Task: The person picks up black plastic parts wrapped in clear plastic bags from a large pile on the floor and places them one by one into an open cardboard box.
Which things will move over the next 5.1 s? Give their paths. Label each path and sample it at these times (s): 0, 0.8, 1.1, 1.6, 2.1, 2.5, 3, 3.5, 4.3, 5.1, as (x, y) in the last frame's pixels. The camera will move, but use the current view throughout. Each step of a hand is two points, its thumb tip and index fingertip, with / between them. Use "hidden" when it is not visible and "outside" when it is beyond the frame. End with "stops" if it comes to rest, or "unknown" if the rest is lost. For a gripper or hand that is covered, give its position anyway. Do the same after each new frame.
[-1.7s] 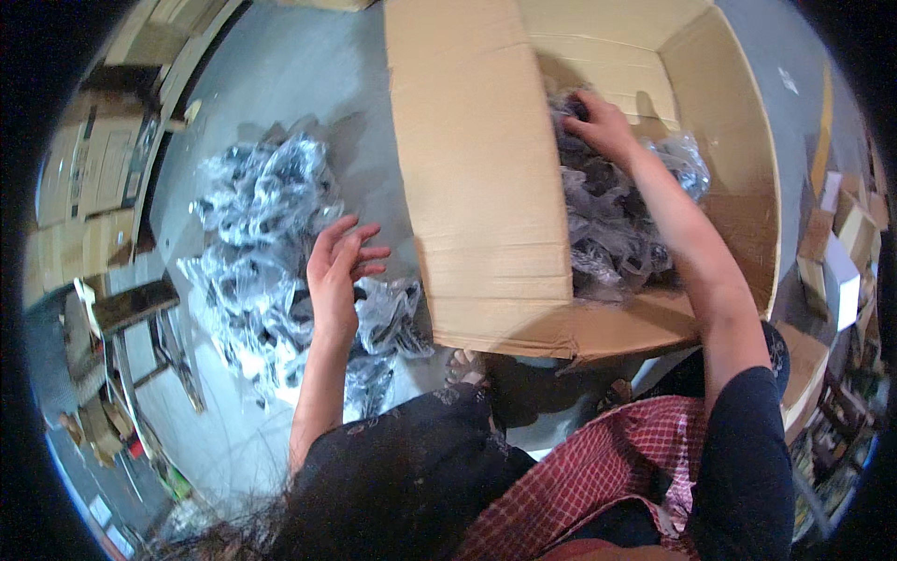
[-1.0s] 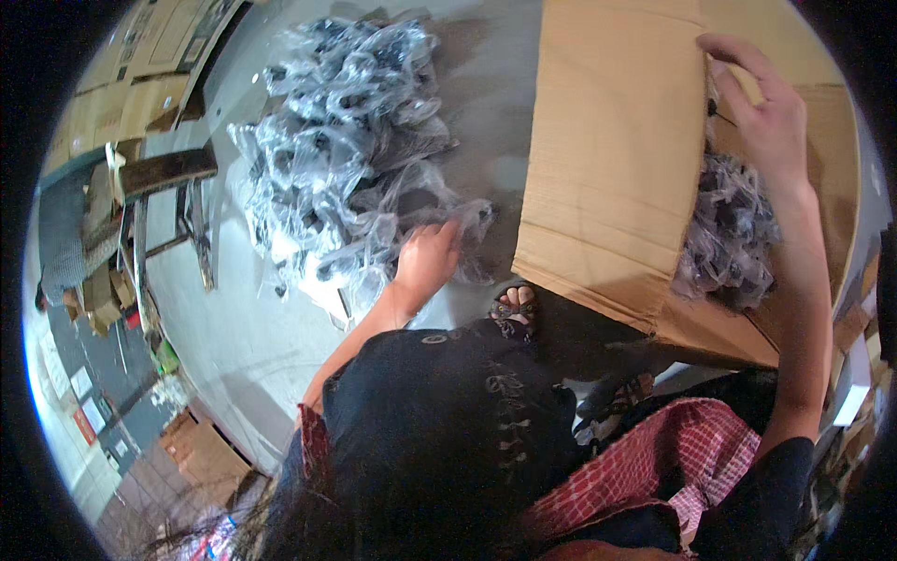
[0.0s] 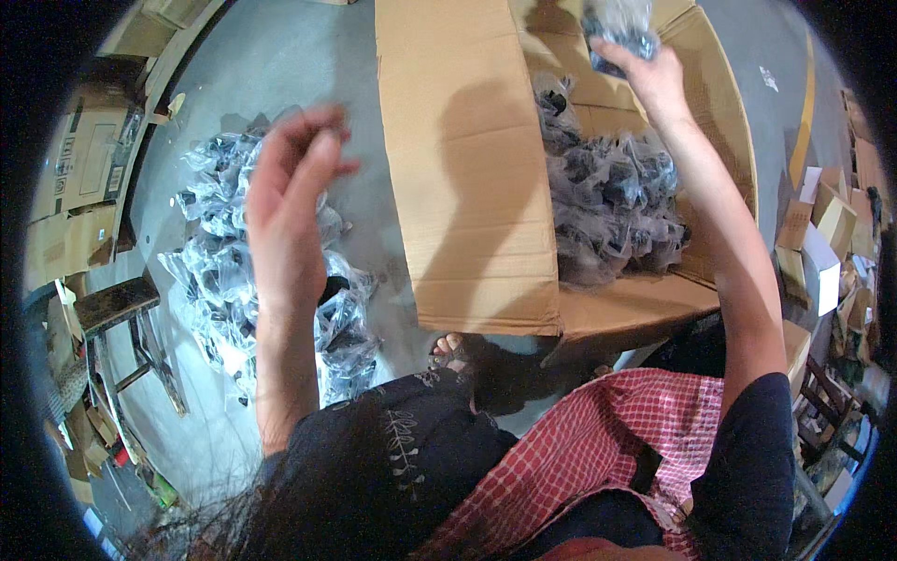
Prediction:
black plastic part in clear bag: (619, 34) (584, 79) (534, 94) hidden hidden hidden hidden hidden hidden hidden
black plastic part in clear bag: (343, 292) (327, 296) (335, 262) (556, 20) (596, 84) hidden hidden hidden hidden hidden
black plastic part in clear bag: hidden hidden hidden hidden (293, 228) (293, 228) (295, 224) (303, 196) (505, 234) (605, 50)
left hand: (331, 148)/(337, 118) (322, 303)/(310, 287) (319, 296)/(306, 276) (308, 194)/(268, 141) (328, 294)/(301, 268) (284, 266)/(266, 237) (302, 265)/(297, 254) (315, 245)/(306, 231) (515, 257)/(511, 218) (513, 171)/(508, 128)
right hand: (590, 54)/(609, 52) (578, 79)/(585, 66) (430, 156)/(380, 125) (506, 42)/(521, 7) (597, 98)/(596, 103) (581, 55)/(571, 38) (541, 75)/(526, 61) (447, 169)/(429, 167) (565, 177)/(512, 163) (629, 38)/(623, 12)

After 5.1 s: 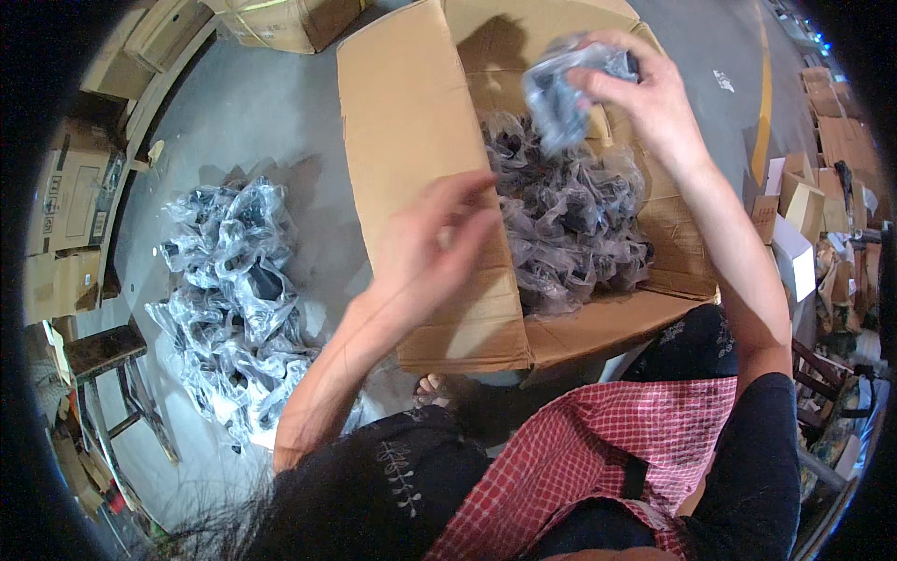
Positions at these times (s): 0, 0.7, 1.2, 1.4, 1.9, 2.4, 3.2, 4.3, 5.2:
black plastic part in clear bag: (568, 90) (624, 162) hidden hidden hidden hidden hidden hidden hidden
black plastic part in clear bag: (266, 289) (266, 289) (271, 256) (290, 261) (305, 253) (528, 161) (641, 56) (602, 134) (575, 124)
left hand: (484, 214)/(479, 174) (281, 321)/(248, 299) (299, 267)/(280, 259) (270, 257)/(275, 258) (325, 289)/(311, 301) (485, 226)/(472, 203) (339, 185)/(349, 170) (324, 353)/(328, 347) (323, 364)/(324, 349)
right hand: (587, 79)/(582, 52) (610, 138)/(602, 109) (501, 131)/(472, 111) (441, 200)/(419, 195) (349, 281)/(320, 200) (543, 156)/(516, 110) (633, 68)/(645, 80) (603, 130)/(601, 121) (599, 128)/(596, 121)

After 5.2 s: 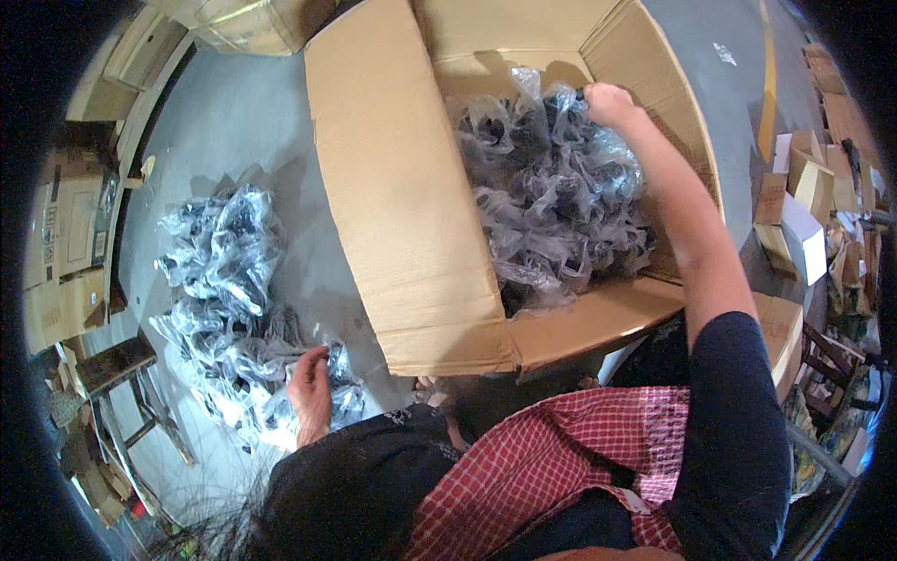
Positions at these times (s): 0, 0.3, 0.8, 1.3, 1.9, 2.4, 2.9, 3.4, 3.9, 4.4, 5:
black plastic part in clear bag: (325, 359) (325, 359) (325, 359) (338, 353) (366, 312) (391, 328) (357, 297) (292, 302) outside hidden hidden
left hand: (321, 366)/(321, 351) (337, 375)/(337, 366) (350, 377)/(349, 359) (334, 348)/(328, 326) (348, 322)/(328, 318) (364, 334)/(358, 329) (344, 323)/(316, 318) (297, 309)/(284, 304) (285, 334)/(277, 316) (308, 409)/(296, 397) (288, 357)/(283, 334)
right hand: (593, 109)/(589, 102) (595, 113)/(592, 105) (493, 91)/(494, 81) (503, 106)/(494, 94) (409, 167)/(375, 148) (373, 306)/(335, 264) (394, 306)/(358, 281) (306, 317)/(273, 290) outside (481, 63)/(477, 60) (488, 55)/(463, 38)

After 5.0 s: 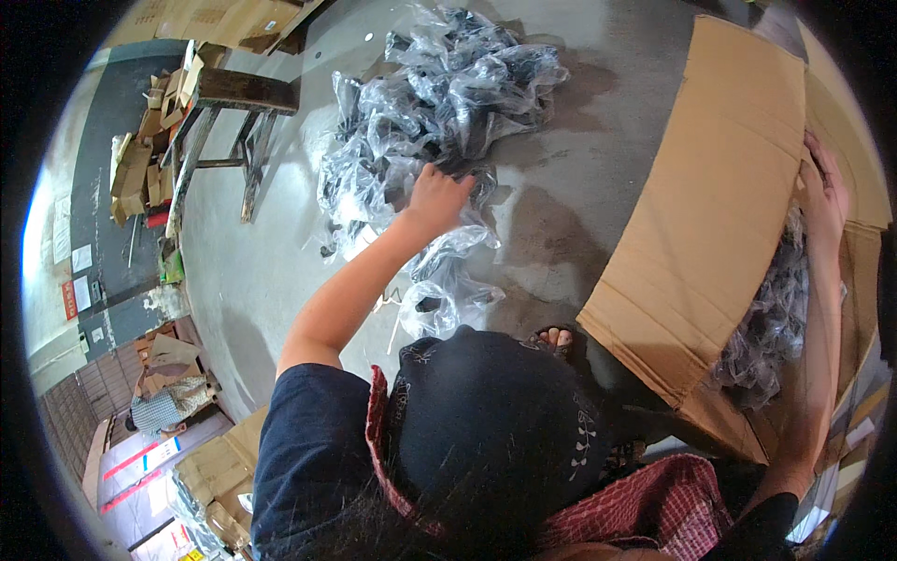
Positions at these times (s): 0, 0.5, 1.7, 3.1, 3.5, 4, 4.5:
black plastic part in clear bag: (471, 189) (518, 187) (589, 111) hidden hidden hidden hidden
black plastic part in clear bag: hidden hidden (497, 189) (762, 83) (850, 182) (798, 178) (790, 158)
left hand: (448, 209)/(461, 186) (486, 195)/(501, 164) (507, 201)/(509, 170) (684, 156)/(713, 163) (751, 139)/(782, 127) (445, 230)/(450, 207) (433, 265)/(433, 245)
right hand: (810, 167)/(805, 138) (640, 215)/(615, 177) (626, 112)/(626, 101) (766, 194)/(769, 149) (838, 205)/(853, 187) (801, 175)/(801, 178) (793, 163)/(799, 172)

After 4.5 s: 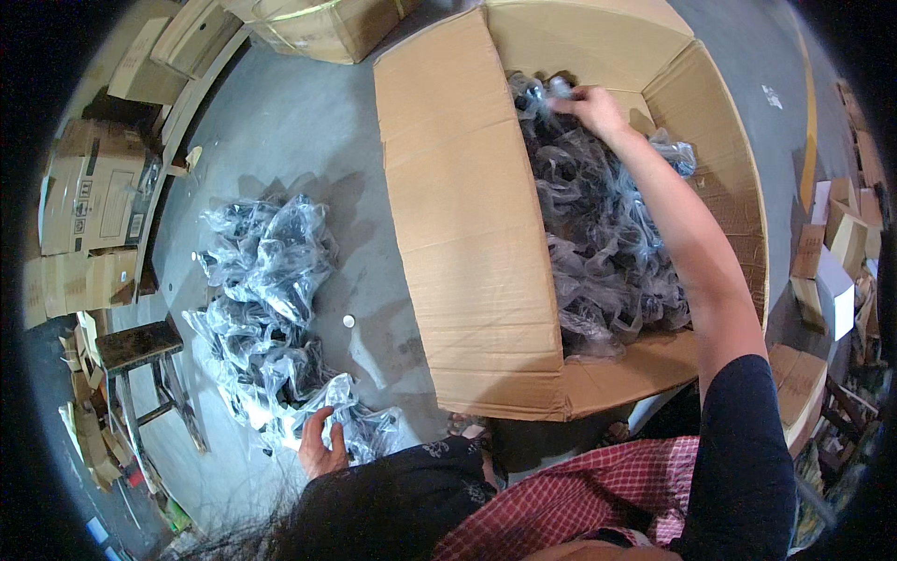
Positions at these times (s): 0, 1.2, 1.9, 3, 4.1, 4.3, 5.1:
black plastic part in clear bag: (549, 98) (576, 113) (549, 202) (471, 202) (482, 234) (483, 240) (444, 242)
left hand: (334, 427)/(324, 413) (369, 394)/(368, 378) (449, 175)/(520, 182) (416, 196)/(467, 167) (431, 210)/(483, 190) (416, 211)/(469, 183) (327, 309)/(347, 208)
right hand: (552, 100)/(568, 99) (567, 122)/(565, 122) (576, 155)/(548, 123) (560, 275)/(546, 268) (522, 270)/(514, 230) (532, 286)/(514, 240) (557, 273)/(557, 248)

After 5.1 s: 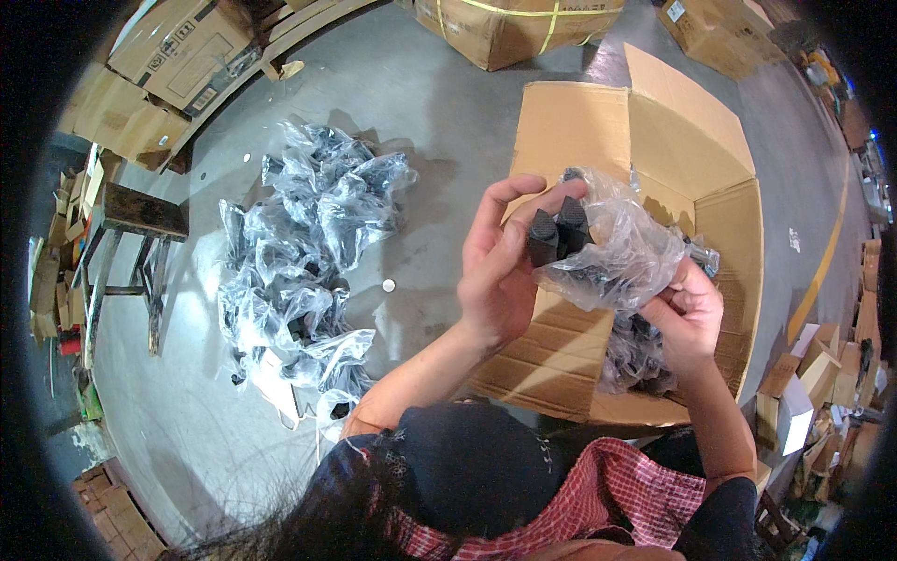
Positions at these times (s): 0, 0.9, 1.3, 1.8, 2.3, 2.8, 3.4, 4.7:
black plastic part in clear bag: (596, 241) (573, 250) (579, 271) (604, 345) (692, 188) (641, 179) (649, 154) hidden
black plastic part in clear bag: (341, 407) (341, 407) (341, 407) (341, 407) (341, 407) (341, 407) (341, 407) (375, 417)
left hand: (517, 243)/(546, 184) (551, 301)/(541, 190) (563, 293)/(581, 239) (598, 338)/(637, 273) (442, 274)/(451, 259) (296, 424)/(297, 412) (314, 389)/(316, 378) (363, 431)/(361, 418)
right hand: (638, 296)/(648, 278) (626, 325)/(637, 304) (633, 339)/(635, 317) (630, 329)/(608, 290) (707, 174)/(693, 156) (649, 173)/(632, 159) (648, 161)/(644, 150) (659, 242)/(647, 219)

